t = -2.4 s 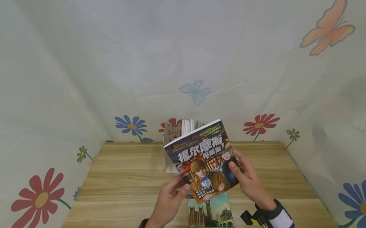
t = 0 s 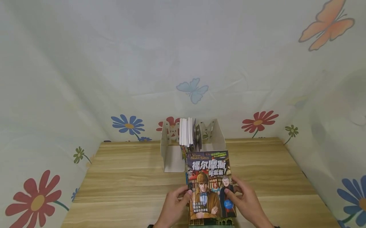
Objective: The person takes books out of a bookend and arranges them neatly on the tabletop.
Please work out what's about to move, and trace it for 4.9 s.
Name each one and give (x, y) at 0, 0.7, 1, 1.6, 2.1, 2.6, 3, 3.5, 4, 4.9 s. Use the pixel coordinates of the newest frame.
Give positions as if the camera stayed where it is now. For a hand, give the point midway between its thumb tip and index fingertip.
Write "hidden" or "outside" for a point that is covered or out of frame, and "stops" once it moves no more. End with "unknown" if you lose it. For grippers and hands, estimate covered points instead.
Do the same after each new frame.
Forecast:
Sherlock Holmes book with dark illustrated cover: (210, 184) (210, 191) (210, 194) (209, 196) (209, 197) stops
left hand: (195, 187) (194, 190) (194, 192) (194, 195) (194, 196) (193, 198) (193, 197) (194, 197) (193, 192) (190, 180)
right hand: (227, 179) (226, 186) (225, 189) (226, 191) (225, 192) (224, 193) (224, 193) (223, 193) (224, 188) (219, 182)

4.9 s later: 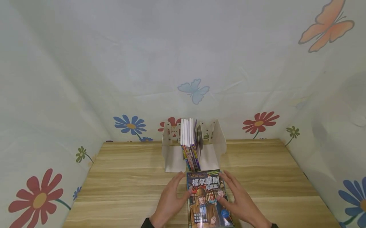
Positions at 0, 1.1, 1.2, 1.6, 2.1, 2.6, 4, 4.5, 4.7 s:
left hand: (190, 180) (189, 164) (188, 162) (186, 156) (184, 151) (184, 148) (187, 144) stops
right hand: (220, 182) (220, 173) (220, 173) (219, 170) (218, 164) unknown

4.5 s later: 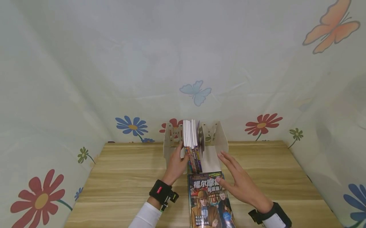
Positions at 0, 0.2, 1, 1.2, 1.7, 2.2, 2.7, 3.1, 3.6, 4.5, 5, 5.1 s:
blue and yellow cartoon-cover book: (185, 142) (185, 141) (183, 140) (183, 139) (182, 138) (181, 135) (180, 133) (180, 132) (179, 130) (177, 125) (178, 121) (179, 122)
left hand: (188, 145) (189, 144) (189, 142) (189, 144) (187, 142) (186, 139) (185, 137) (184, 135) (183, 133) (177, 129) (172, 128) (172, 129)
right hand: (220, 165) (220, 165) (221, 163) (220, 161) (220, 157) (220, 155) (220, 152) (220, 151) (220, 149) (219, 147) stops

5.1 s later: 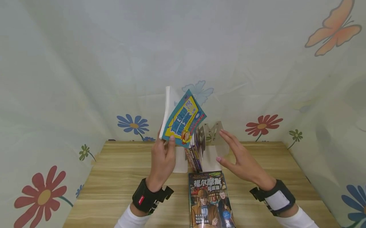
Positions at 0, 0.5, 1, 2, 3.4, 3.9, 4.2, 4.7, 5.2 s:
blue and yellow cartoon-cover book: (182, 121) (190, 129) (196, 143) (204, 162) (211, 162) (210, 164) (209, 165) (211, 170) (213, 178)
left hand: (175, 128) (180, 138) (183, 148) (185, 163) (192, 167) (196, 171) (194, 169) (192, 168) (195, 172)
right hand: (221, 145) (225, 143) (225, 142) (225, 147) (232, 153) (232, 156) (230, 158) (229, 164) (229, 169)

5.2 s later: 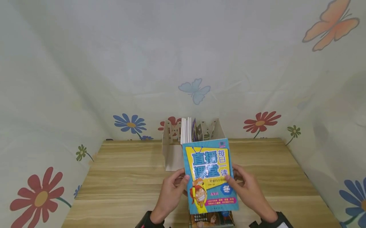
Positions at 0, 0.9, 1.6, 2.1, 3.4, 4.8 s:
blue and yellow cartoon-cover book: (210, 177) (212, 187) (210, 193) (210, 196) (210, 199) (210, 199)
left hand: (192, 171) (194, 178) (194, 186) (195, 190) (195, 191) (188, 168)
right hand: (227, 168) (226, 177) (225, 185) (224, 190) (224, 191) (218, 176)

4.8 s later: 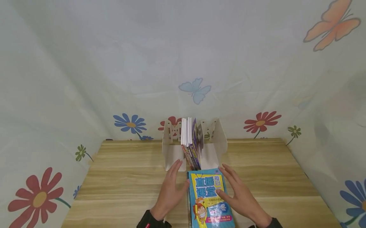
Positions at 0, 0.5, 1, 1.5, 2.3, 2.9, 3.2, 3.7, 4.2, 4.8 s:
left hand: (188, 169) (184, 152) (186, 144) (187, 143) (188, 142) (188, 145) (187, 146) (187, 143) (186, 141) (185, 139)

